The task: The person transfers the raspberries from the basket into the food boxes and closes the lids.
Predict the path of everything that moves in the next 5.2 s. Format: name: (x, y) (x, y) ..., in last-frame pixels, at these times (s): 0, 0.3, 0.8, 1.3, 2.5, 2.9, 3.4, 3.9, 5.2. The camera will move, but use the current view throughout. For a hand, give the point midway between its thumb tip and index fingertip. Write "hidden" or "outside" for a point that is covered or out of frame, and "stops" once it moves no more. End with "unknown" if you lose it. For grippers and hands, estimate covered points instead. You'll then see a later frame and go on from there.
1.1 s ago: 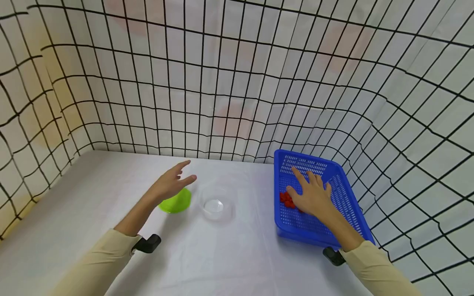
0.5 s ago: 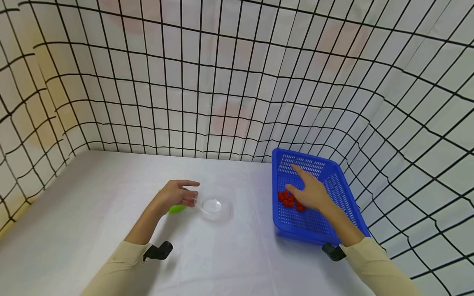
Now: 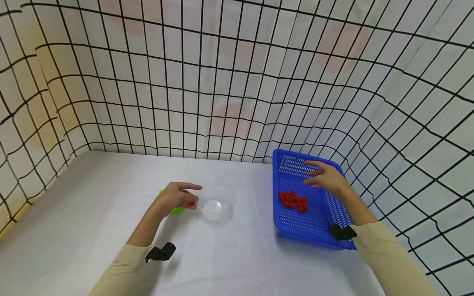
red raspberry: (304, 200) (304, 200) (304, 200) (304, 200) (304, 200) (304, 200) (304, 200) (304, 187) (246, 171)
right hand: (306, 172) (311, 175) (313, 185) (308, 191) (307, 196) (305, 197) (307, 198) (306, 184) (248, 170)

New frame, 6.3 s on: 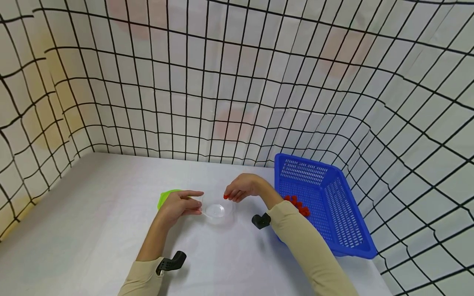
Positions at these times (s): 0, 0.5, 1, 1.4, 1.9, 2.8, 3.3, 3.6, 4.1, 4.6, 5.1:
red raspberry: (226, 197) (210, 206) stops
right hand: (228, 195) (228, 195) (230, 192) (243, 180) (270, 171) (306, 191) (314, 203) (314, 208) (310, 211) (310, 212) (311, 206)

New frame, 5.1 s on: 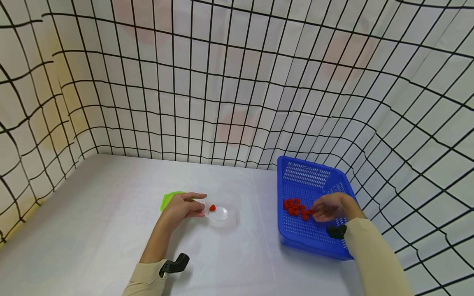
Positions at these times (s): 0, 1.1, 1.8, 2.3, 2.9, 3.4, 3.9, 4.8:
red raspberry: (312, 211) (273, 178) (238, 184) (225, 191) (225, 194) (223, 222) stops
right hand: (314, 209) (275, 177) (240, 182) (228, 189) (226, 192) (227, 192) (233, 189) (283, 174)

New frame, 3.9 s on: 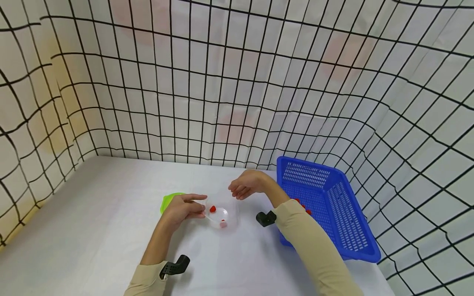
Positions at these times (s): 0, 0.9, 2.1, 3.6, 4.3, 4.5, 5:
red raspberry: hidden hidden (308, 213) (309, 214) (304, 192) (301, 185) (273, 178)
right hand: (233, 190) (282, 175) (317, 203) (312, 211) (305, 191) (302, 183) (275, 178)

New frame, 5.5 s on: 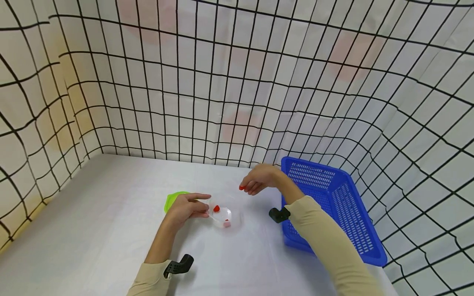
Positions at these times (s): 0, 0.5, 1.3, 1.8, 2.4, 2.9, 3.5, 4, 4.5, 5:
red raspberry: (241, 187) (226, 197) (222, 208) stops
right hand: (244, 186) (229, 196) (229, 195) (239, 185) (282, 173) (304, 187) (314, 200) (312, 206) stops

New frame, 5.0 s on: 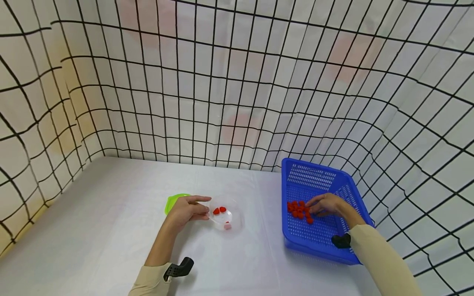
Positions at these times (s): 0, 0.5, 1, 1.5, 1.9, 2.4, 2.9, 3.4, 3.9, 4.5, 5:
red raspberry: (307, 210) (308, 207) (307, 200) (298, 185) (272, 181) (243, 187) (233, 198) (232, 202) (231, 203) (230, 219) (230, 219)
right hand: (312, 209) (314, 206) (312, 198) (301, 184) (275, 180) (246, 186) (236, 195) (235, 200) (235, 199) (236, 198) (257, 184)

